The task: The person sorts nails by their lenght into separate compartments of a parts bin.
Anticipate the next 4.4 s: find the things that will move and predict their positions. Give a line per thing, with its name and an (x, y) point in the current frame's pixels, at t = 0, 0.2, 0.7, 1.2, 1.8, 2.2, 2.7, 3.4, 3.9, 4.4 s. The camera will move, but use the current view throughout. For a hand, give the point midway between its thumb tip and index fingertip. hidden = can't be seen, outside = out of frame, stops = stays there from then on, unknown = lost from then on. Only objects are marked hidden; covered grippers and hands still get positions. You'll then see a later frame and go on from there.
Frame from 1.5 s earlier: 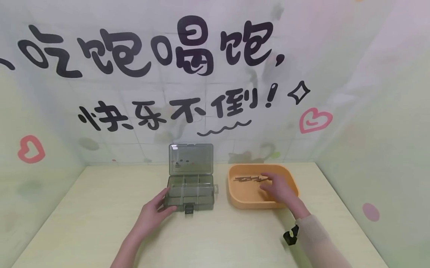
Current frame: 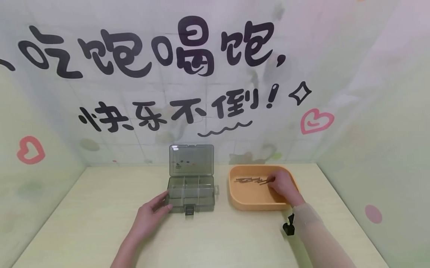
metal nail: (264, 183) (265, 185) (265, 183) (265, 183) (262, 182) (257, 178) (243, 176) (222, 182) (214, 186) (208, 189)
right hand: (263, 184) (262, 183) (263, 184) (263, 185) (259, 183) (254, 179) (240, 176) (217, 183) (209, 187) (204, 191)

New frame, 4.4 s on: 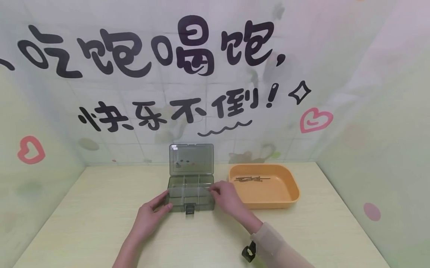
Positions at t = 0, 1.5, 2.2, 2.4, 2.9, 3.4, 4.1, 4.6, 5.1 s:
metal nail: (208, 188) (204, 200) stops
metal nail: (265, 179) (265, 179) (265, 179) (265, 179) (265, 180) (260, 183) (258, 183) (257, 185) (257, 179)
right hand: (204, 191) (241, 171) (260, 175) (261, 177) (259, 180) (256, 183) (254, 184) (254, 185) (252, 181)

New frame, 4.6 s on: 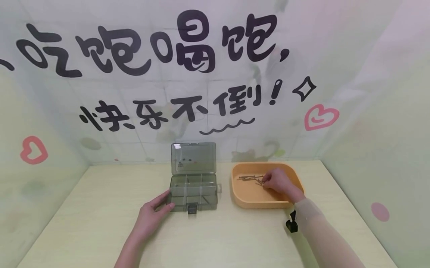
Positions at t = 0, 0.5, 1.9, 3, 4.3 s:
metal nail: (261, 184) (260, 178) (227, 181) (207, 187) (208, 199)
right hand: (257, 184) (255, 180) (225, 184) (205, 190) (211, 178)

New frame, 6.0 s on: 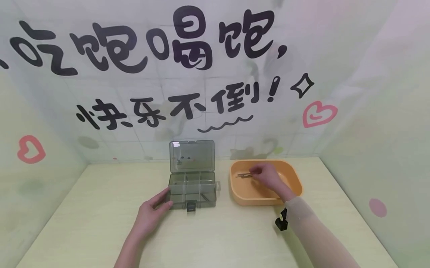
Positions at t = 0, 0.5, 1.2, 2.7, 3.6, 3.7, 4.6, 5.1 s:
metal nail: hidden hidden hidden (251, 175) (241, 171) (238, 172) (221, 179) (217, 181)
right hand: (245, 174) (246, 175) (246, 177) (247, 176) (238, 173) (235, 174) (220, 181) (216, 183)

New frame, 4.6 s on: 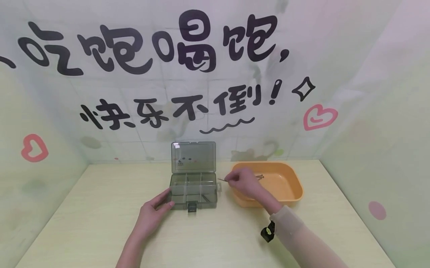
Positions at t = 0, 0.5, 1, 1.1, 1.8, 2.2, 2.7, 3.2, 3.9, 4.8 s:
metal nail: (222, 180) (218, 182) (211, 184) (210, 185) (210, 185) hidden hidden hidden hidden hidden
right hand: (221, 182) (217, 184) (210, 186) (209, 187) (208, 185) (212, 182) (224, 175) (240, 171) (248, 173) (245, 174)

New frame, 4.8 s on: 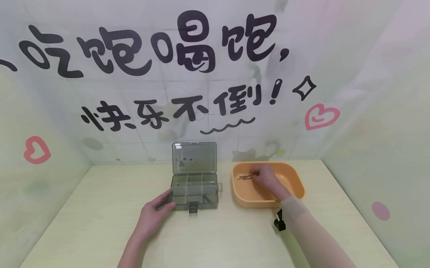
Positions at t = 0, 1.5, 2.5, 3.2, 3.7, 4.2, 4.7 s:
metal nail: hidden (248, 178) (246, 175) (226, 175) (219, 180) (214, 184) (212, 187)
right hand: (246, 174) (246, 179) (242, 176) (227, 179) (217, 182) (213, 186) (210, 188)

